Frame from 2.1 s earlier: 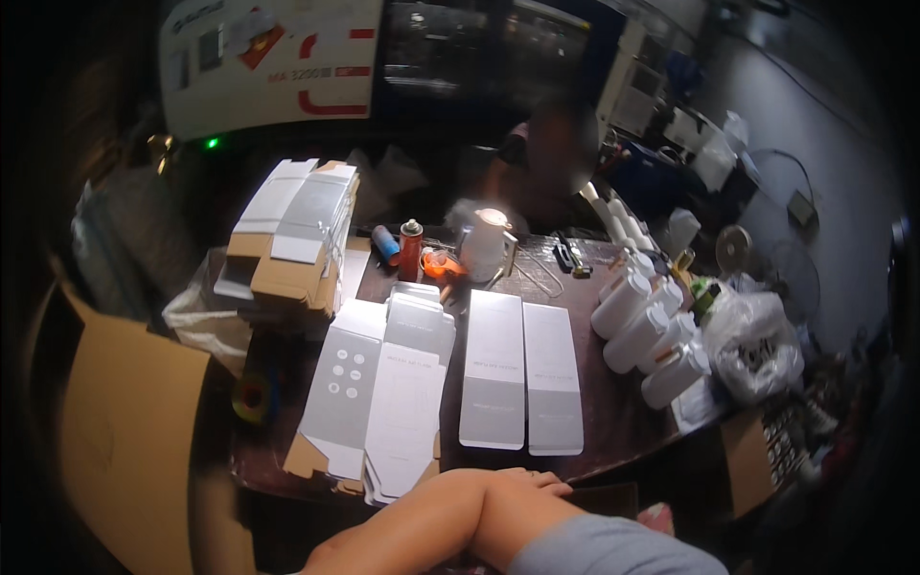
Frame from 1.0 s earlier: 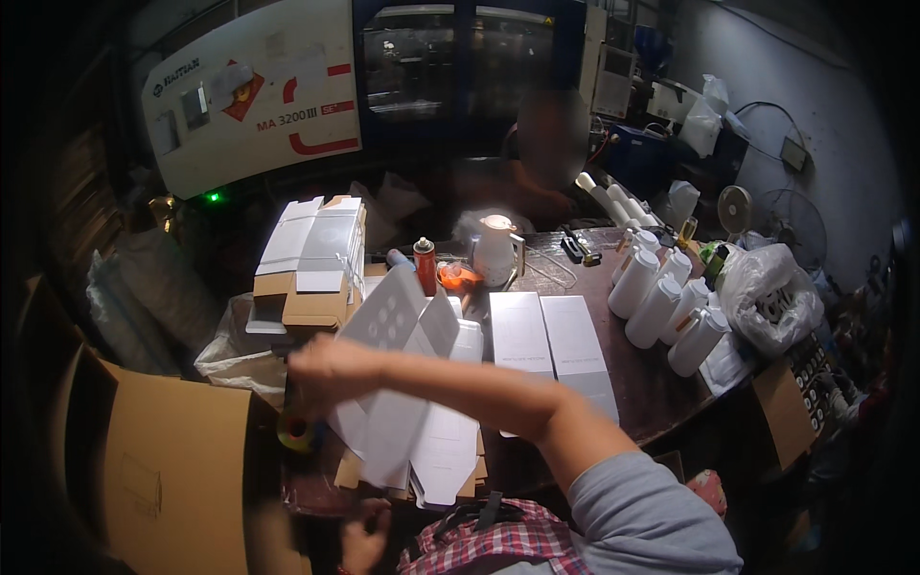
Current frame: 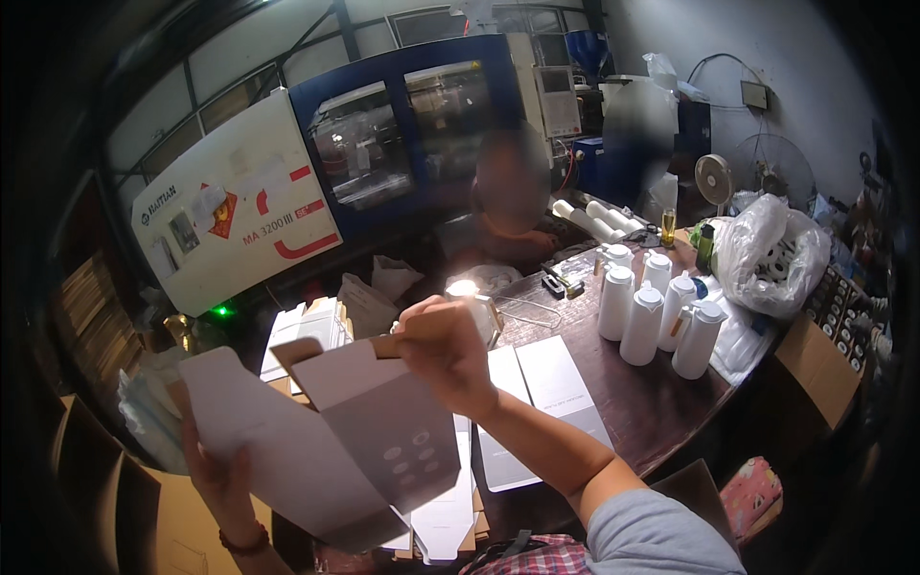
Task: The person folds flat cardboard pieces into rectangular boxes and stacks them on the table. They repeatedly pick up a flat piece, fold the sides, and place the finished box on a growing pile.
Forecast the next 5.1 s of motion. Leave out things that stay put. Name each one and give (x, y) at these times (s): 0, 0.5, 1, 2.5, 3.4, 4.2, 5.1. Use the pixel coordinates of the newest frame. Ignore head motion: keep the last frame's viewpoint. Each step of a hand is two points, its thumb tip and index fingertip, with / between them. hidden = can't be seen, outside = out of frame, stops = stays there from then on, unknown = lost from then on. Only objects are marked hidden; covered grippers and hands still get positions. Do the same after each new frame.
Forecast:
white and grey cardboard box: (333, 438) (320, 453) (331, 489) (367, 491) (424, 402) (499, 391) (499, 391)
white and grey cardboard box: (438, 510) (438, 510) (438, 510) (438, 510) (438, 510) (438, 510) (410, 473)
left hand: (237, 451)/(192, 409) (268, 522)/(253, 485) (288, 526)/(272, 497) (394, 547)/(378, 503) (367, 423)/(387, 421) (353, 502)/(343, 501) (360, 539)/(348, 532)
right hand: (402, 351)/(417, 326) (312, 382)/(302, 359) (361, 466)/(358, 468) (374, 448)/(364, 450) (474, 386)/(481, 388) (498, 465)/(489, 460) (475, 538)/(473, 520)

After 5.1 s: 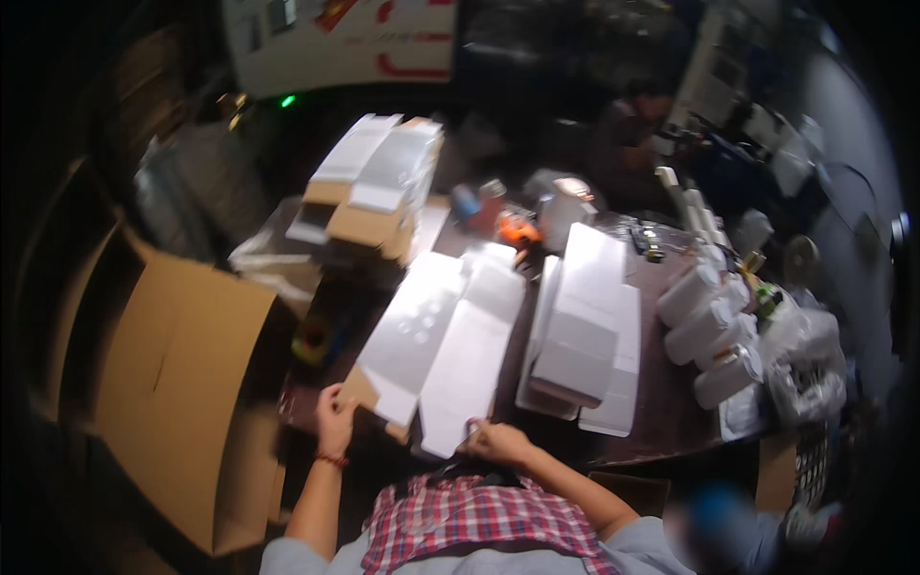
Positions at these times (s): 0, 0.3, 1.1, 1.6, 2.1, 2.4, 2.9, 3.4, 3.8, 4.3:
white and grey cardboard box: (438, 345) (475, 335) (438, 342) (428, 323) (430, 319) (401, 384) (364, 378) (394, 372) (418, 361) (422, 358)
left hand: (350, 399)/(339, 386) (292, 344)/(291, 328) (192, 328)/(141, 284) (230, 351)/(221, 290) (288, 425)/(284, 332) (267, 418)/(223, 323) (332, 427)/(279, 324) (375, 391)/(355, 337) (409, 449)/(411, 391) (340, 428)/(321, 339)
right hand: (468, 445)/(472, 423) (429, 393)/(439, 323) (490, 282)/(491, 252) (488, 244)/(473, 215) (441, 279)/(437, 209) (461, 361)/(421, 345) (450, 353)/(444, 364) (435, 353)/(416, 305) (456, 343)/(429, 307) (480, 356)/(466, 335)

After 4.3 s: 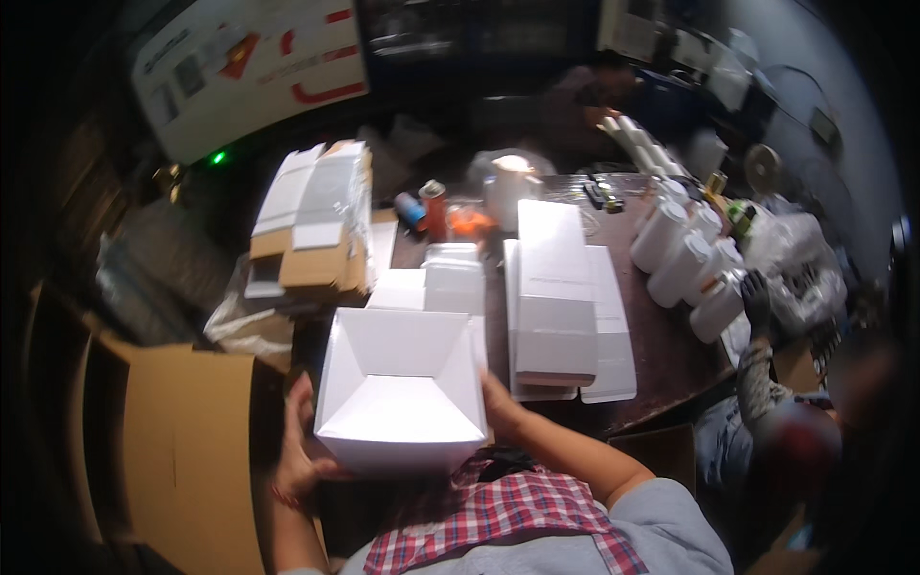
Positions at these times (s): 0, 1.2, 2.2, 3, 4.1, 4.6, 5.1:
white and grey cardboard box: (402, 388) (621, 302) stops
white and grey cardboard box: (428, 287) (428, 287) (411, 369) (371, 391) (337, 424) (321, 392) (343, 443)
left hand: (347, 472)/(308, 390) (627, 357)/(617, 302) (379, 446)/(347, 429) (285, 423)/(270, 414) (210, 430)/(181, 397) (311, 506)/(304, 462) (277, 508)/(251, 425)
right hand: (463, 367)/(448, 347) (639, 322)/(628, 323) (480, 458)/(480, 424) (354, 422)/(319, 357) (434, 267)/(423, 225) (374, 275)/(356, 235) (416, 377)/(409, 394)

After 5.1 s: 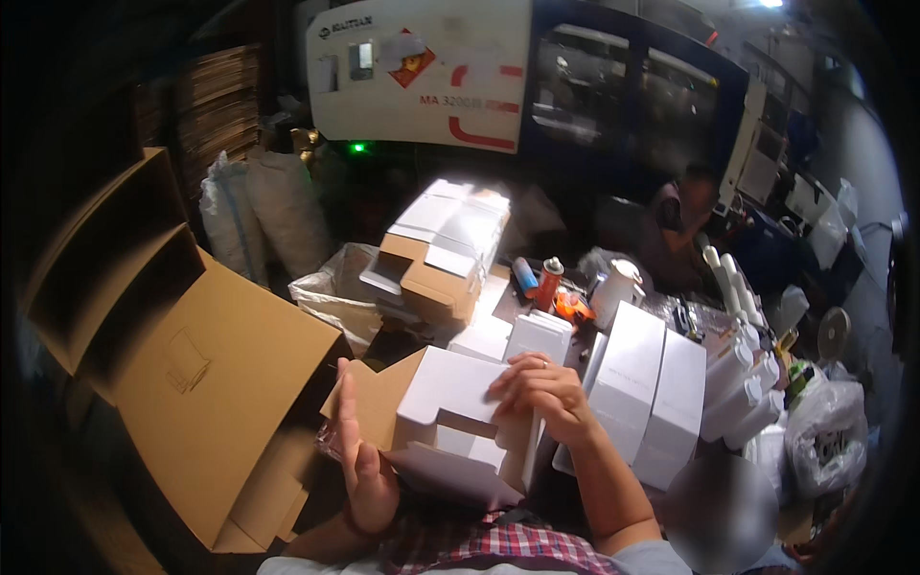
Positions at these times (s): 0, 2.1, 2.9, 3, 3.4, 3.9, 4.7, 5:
white and grey cardboard box: (627, 377) (627, 377) (627, 377) (627, 377) (605, 353) (603, 354) (587, 429) (587, 429)
white and grey cardboard box: (673, 407) (673, 407) (673, 407) (673, 407) (681, 420) (685, 421) (667, 404) (667, 404)
white and grey cardboard box: (453, 424) (450, 366) (631, 371) (621, 371) (630, 387) (640, 381) (630, 356) (630, 356)
white and grey cardboard box: (586, 446) (586, 446) (565, 452) (563, 452) (557, 454) (559, 446) hidden hidden
left hand: (365, 454)/(360, 379) (412, 428)/(390, 386) (603, 344)/(594, 339) (553, 354)/(554, 360) (565, 449)/(568, 452) (563, 444)/(564, 439) (467, 432)/(457, 417) (411, 449)/(398, 427)
right hand: (529, 397)/(510, 411) (511, 425)/(538, 378) (695, 410)/(695, 400) (707, 418)/(704, 412) (674, 448)/(649, 446) (665, 438)/(643, 443) (642, 464)/(633, 468) (595, 520)/(589, 519)

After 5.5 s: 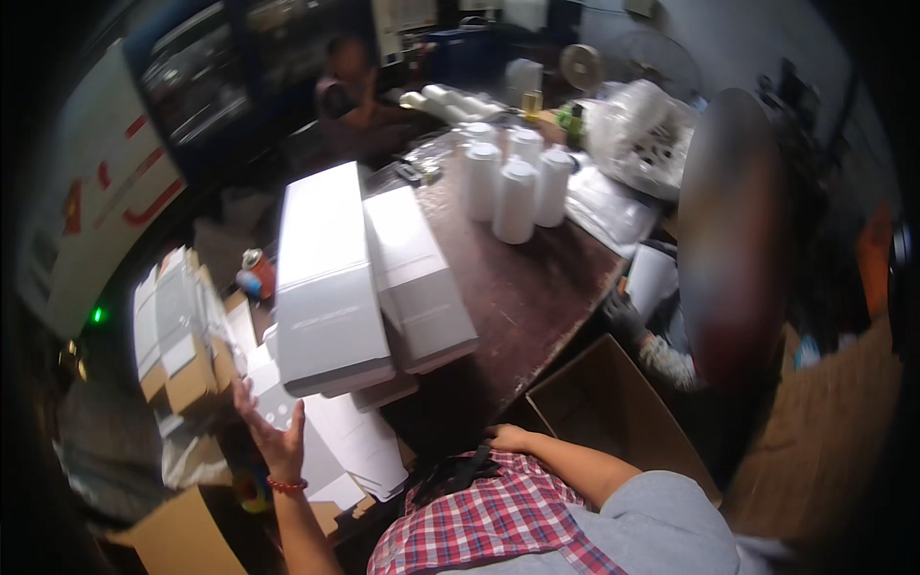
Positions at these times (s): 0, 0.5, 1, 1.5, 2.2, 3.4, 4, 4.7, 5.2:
white and grey cardboard box: (338, 438) (338, 438) (338, 438) (338, 438) (338, 438) (321, 425) (295, 438) outside (229, 529)
left hand: (297, 406)/(242, 381) (307, 364)/(262, 327) (307, 344)/(289, 308) (302, 337)/(290, 309) (293, 345)/(262, 324) (323, 489)/(291, 487) (269, 517)/(249, 499) outside unknown
right hand: (483, 444)/(483, 438) (512, 455)/(508, 452) (470, 307)/(473, 298) (503, 396)/(499, 399) (504, 430)/(502, 429) (396, 455)/(394, 430) (387, 469)/(383, 454) outside/(179, 574) (185, 481)/(153, 458)

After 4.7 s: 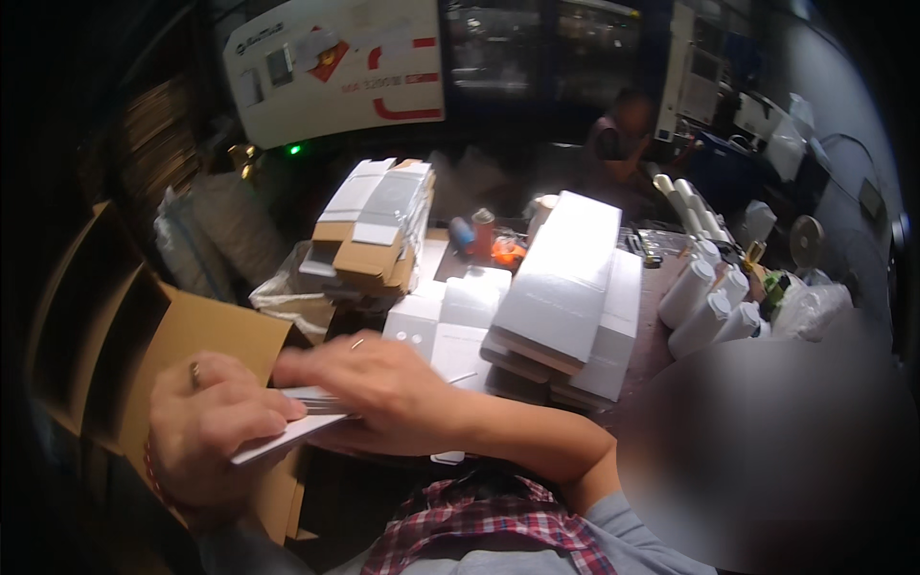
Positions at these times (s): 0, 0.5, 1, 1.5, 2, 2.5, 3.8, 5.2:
white and grey cardboard box: (323, 410) (363, 372) (383, 376) (369, 397) (387, 397) (401, 373) (420, 364) (557, 247)
left hand: (309, 439)/(269, 411) (200, 348)/(182, 314) (186, 353)/(202, 301) (238, 384)/(244, 330) (310, 386)/(288, 340) (373, 418)/(395, 398) (409, 437)/(408, 388) (374, 372)/(352, 307)
right hand: (313, 434)/(284, 363) (415, 314)/(394, 277) (411, 238)/(416, 213) (339, 344)/(337, 323) (410, 389)/(406, 390) (433, 362)/(421, 326) (441, 332)/(429, 317) (582, 427)/(621, 439)

